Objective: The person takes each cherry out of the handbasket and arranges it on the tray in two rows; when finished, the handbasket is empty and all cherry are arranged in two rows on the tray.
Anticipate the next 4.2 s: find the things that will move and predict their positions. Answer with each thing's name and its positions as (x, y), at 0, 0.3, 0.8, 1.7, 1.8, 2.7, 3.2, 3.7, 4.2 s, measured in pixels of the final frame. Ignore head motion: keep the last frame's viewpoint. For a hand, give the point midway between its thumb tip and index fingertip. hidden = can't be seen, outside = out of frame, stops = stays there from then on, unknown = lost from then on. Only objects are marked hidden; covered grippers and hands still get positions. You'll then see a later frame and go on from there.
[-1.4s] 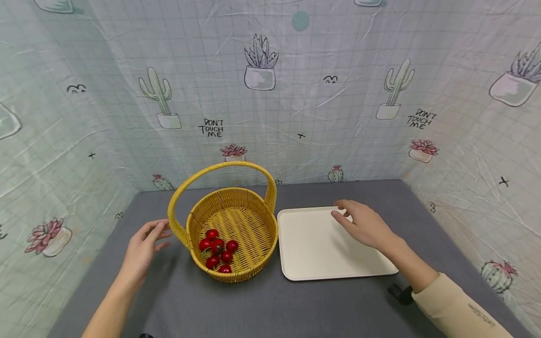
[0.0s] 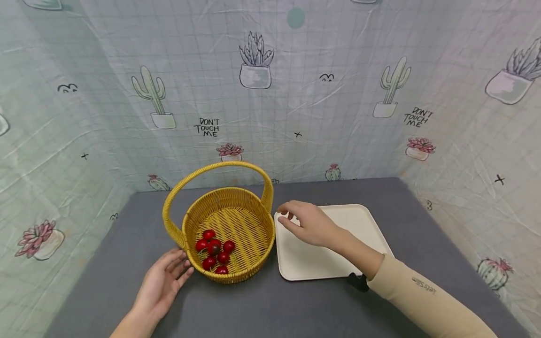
red cherry: (212, 249) (212, 249) (212, 249) (212, 249) (212, 249) (211, 249) (218, 239) (233, 228) (255, 222)
left hand: (176, 249) (183, 251) (185, 255) stops
right hand: (277, 219) (263, 227) (247, 239) (221, 244) (219, 245) (206, 251) (212, 242) (228, 232) (251, 224)

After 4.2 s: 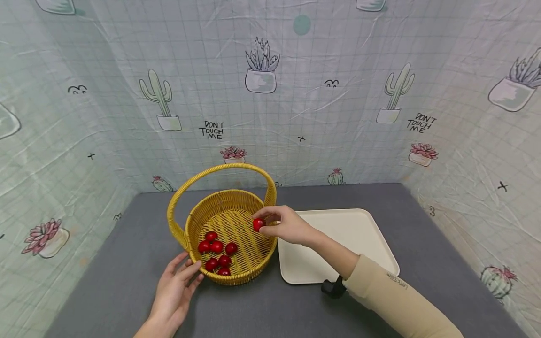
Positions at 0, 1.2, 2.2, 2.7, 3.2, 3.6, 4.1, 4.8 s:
red cherry: (258, 224) (288, 217) (296, 221) stops
right hand: (254, 226) (285, 215) (295, 219) (293, 220) (292, 220) (294, 216) (276, 216) (254, 230)

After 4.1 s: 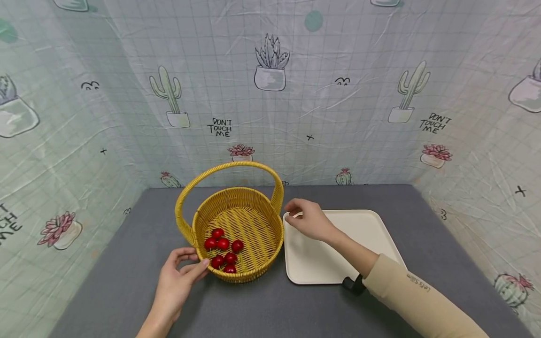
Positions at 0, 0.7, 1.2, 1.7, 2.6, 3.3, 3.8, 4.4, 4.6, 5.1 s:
red cherry: (237, 246) (237, 246) (237, 246) (237, 246) (242, 240) (262, 230) (284, 223) (313, 218) (318, 217) (326, 217)
right hand: (283, 215) (261, 229) (242, 240) (234, 246) (236, 243) (256, 234) (281, 226) (310, 221) (316, 219) (323, 219)

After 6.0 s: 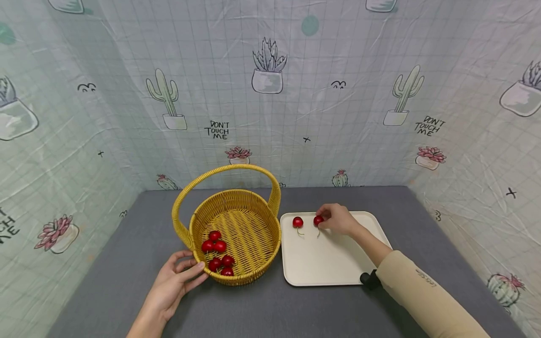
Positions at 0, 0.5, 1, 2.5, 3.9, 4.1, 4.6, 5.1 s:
red cherry: (227, 261) (227, 261) (227, 261) (227, 261) (227, 261) (226, 259) (232, 249) (242, 243)
right hand: (316, 222) (315, 222) (315, 215) (258, 231) (224, 259) (223, 260) (227, 253) (237, 244)

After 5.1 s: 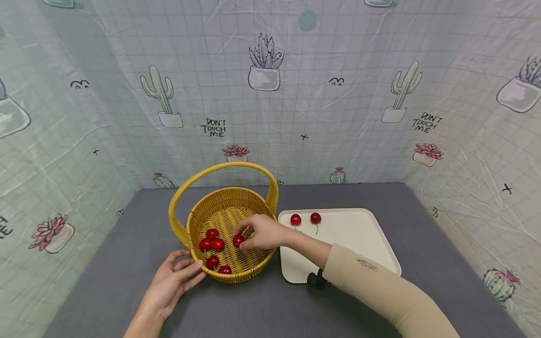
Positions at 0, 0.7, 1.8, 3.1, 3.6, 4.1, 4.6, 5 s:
red cherry: (239, 241) (264, 232) (306, 219) (336, 218) stops
right hand: (235, 243) (260, 235) (304, 223) (334, 218) (335, 218) (336, 219) (338, 215) (333, 208)

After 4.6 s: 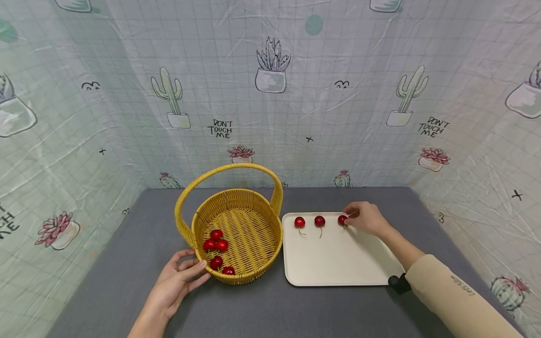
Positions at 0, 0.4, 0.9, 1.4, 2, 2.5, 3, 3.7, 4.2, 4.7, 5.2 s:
red cherry: (228, 271) (228, 271) (228, 271) (228, 271) (228, 271) (228, 271) (228, 271) (227, 270) (227, 270) (235, 258) (241, 240)
right hand: (343, 218) (338, 211) (315, 216) (291, 228) (266, 234) (244, 249) (230, 259) (223, 269) (224, 272) (230, 261) (234, 244)

